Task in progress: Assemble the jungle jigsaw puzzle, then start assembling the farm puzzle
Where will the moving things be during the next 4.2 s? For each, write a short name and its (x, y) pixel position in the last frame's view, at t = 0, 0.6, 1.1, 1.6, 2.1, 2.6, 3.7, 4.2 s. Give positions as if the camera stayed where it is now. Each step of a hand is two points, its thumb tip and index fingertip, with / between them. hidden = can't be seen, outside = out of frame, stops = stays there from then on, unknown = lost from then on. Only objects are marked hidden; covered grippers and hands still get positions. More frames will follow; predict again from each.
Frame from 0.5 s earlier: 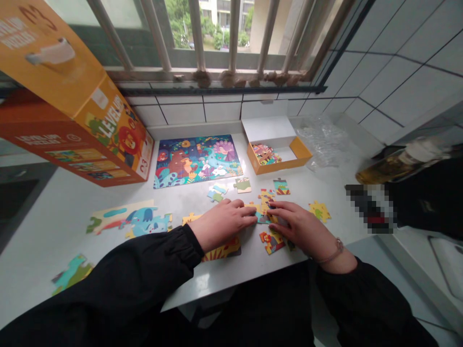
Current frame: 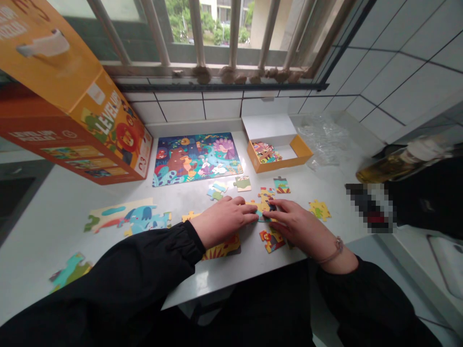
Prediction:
orange giraffe puzzle section: (298, 244) (298, 244) (298, 244) (299, 242) (303, 248) (307, 252) (249, 202) (256, 203)
yellow puzzle section with grey rocks and water: (261, 208) (256, 212) (256, 212) (256, 212) (256, 212) (264, 209) (251, 219) (260, 220)
left hand: (244, 220)/(257, 219) (226, 214)/(248, 205) (210, 281)/(220, 258) (213, 278)/(219, 253) (233, 264)/(235, 238) (269, 236)/(265, 212) (287, 258)/(277, 233) (240, 211)/(247, 210)
right hand: (274, 220)/(263, 215) (299, 228)/(290, 220) (227, 329)/(221, 331) (306, 257)/(302, 233) (317, 261)/(306, 248) (323, 268)/(309, 256) (260, 206)/(253, 206) (275, 200)/(268, 197)

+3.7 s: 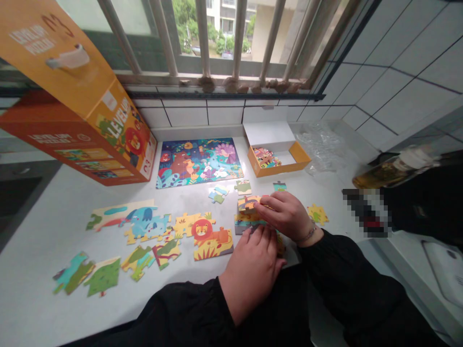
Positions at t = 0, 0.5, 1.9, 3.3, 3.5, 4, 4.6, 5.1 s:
yellow puzzle piece with green bush: (318, 214) (318, 214) (318, 214) (318, 214) (316, 212) (320, 219) (289, 247) (275, 253)
red and orange puzzle piece: (281, 247) (281, 247) (272, 262) (300, 229) stops
left hand: (286, 260)/(277, 235) (241, 213)/(248, 212) (239, 268)/(251, 257) (209, 265)/(221, 250) (205, 263)/(219, 249) (202, 260)/(214, 248) stops
right hand: (260, 209)/(254, 209) (275, 203)/(269, 200) (284, 276)/(273, 268) (319, 237)/(307, 229) (320, 220)/(314, 206) (323, 226)/(315, 208) (297, 238)/(294, 236) (279, 246)/(278, 241)

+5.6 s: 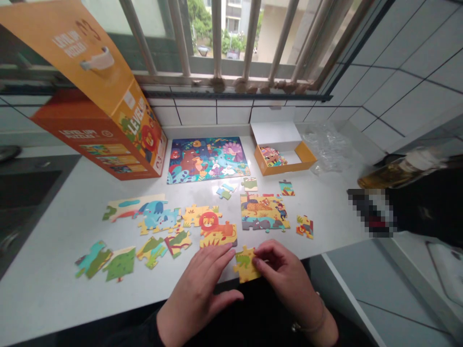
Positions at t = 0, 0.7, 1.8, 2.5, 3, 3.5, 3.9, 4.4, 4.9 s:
yellow puzzle piece with green bush: (247, 265) (224, 253) (212, 267) (194, 286) (203, 279) (215, 267) (217, 267) (221, 265) (218, 259)
green, yellow and teal puzzle piece: (152, 251) (152, 251) (152, 251) (152, 251) (152, 251) (146, 257) (150, 269) (195, 280) (268, 251)
left hand: (237, 291)/(236, 255) (224, 269)/(218, 242) (210, 286)/(209, 253) (188, 314)/(194, 272) (185, 295)/(179, 259) (149, 261)/(137, 257) (151, 270)/(148, 252) (198, 280)/(184, 274) (258, 264)/(255, 250)
right hand: (254, 258)/(254, 258) (281, 190)/(292, 186) (230, 197)/(225, 185) (231, 201)/(222, 197) (205, 272)/(208, 263) (217, 261)/(220, 252) (222, 260)/(222, 252) (228, 262)/(224, 256) (273, 248)/(273, 239)

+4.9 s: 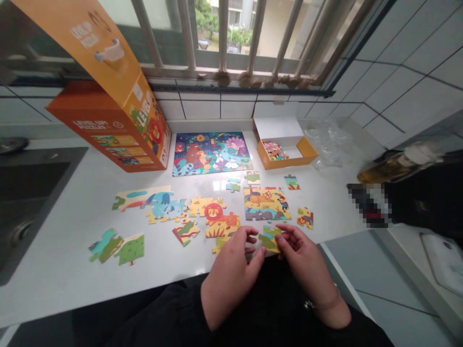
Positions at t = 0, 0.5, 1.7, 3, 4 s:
yellow puzzle piece with green bush: (219, 245) (219, 245) (219, 245) (312, 212) (323, 199)
red and orange puzzle piece: (305, 218) (305, 218) (305, 218) (305, 218) (312, 211)
green, yellow and teal puzzle piece: (271, 239) (287, 229) stops
puzzle piece with brown branch and leaves: (186, 232) (186, 232) (186, 232) (188, 232) (198, 251)
left hand: (263, 249)/(259, 237) (282, 242)/(281, 217) (238, 277)/(243, 276) (189, 257)/(193, 240) (193, 275)/(203, 263)
right hand: (277, 235)/(276, 229) (293, 225)/(295, 224) (295, 230)/(293, 228) (320, 226)/(320, 217) (312, 216)/(310, 209)

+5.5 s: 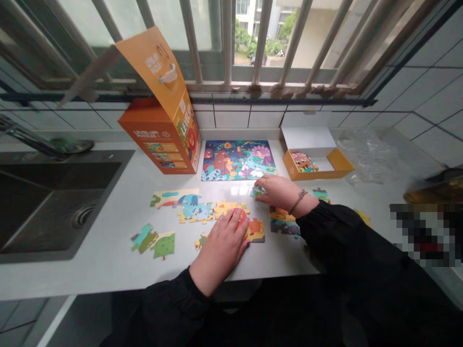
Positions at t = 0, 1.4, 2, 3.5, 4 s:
light blue and green puzzle piece: (258, 192) (246, 255) (296, 248) (292, 256) (248, 199)
left hand: (247, 240)/(248, 221) (237, 255)/(235, 246) (276, 269)/(283, 258) (284, 273)/(295, 270) (161, 251)/(160, 236)
right hand: (258, 198)/(257, 188) (248, 262)/(250, 270) (305, 252)/(296, 263) (297, 255)/(299, 271) (251, 201)/(257, 211)

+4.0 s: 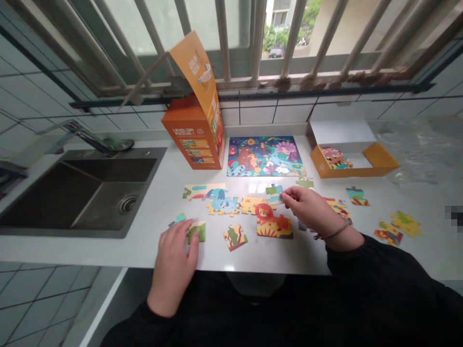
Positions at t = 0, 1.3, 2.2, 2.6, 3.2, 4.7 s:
light blue and green puzzle piece: (275, 194) (256, 232) (256, 232) (256, 232) (256, 232) (280, 262)
teal and green puzzle piece: (178, 223) (314, 253) (333, 239) (333, 238) (330, 242) (330, 242)
puzzle piece with brown branch and leaves: (235, 237) (235, 237) (235, 237) (235, 237) (235, 237) (244, 250)
left hand: (197, 236)/(195, 223) (314, 254)/(318, 238) (332, 252)/(335, 244) (325, 254)/(333, 243) (307, 285)/(317, 282) (238, 271)/(250, 261)
right hand: (280, 195)/(286, 206) (335, 239)/(318, 240) (349, 248)/(341, 241) (346, 251)/(336, 239) (346, 254)/(339, 240) (305, 284)/(289, 276)

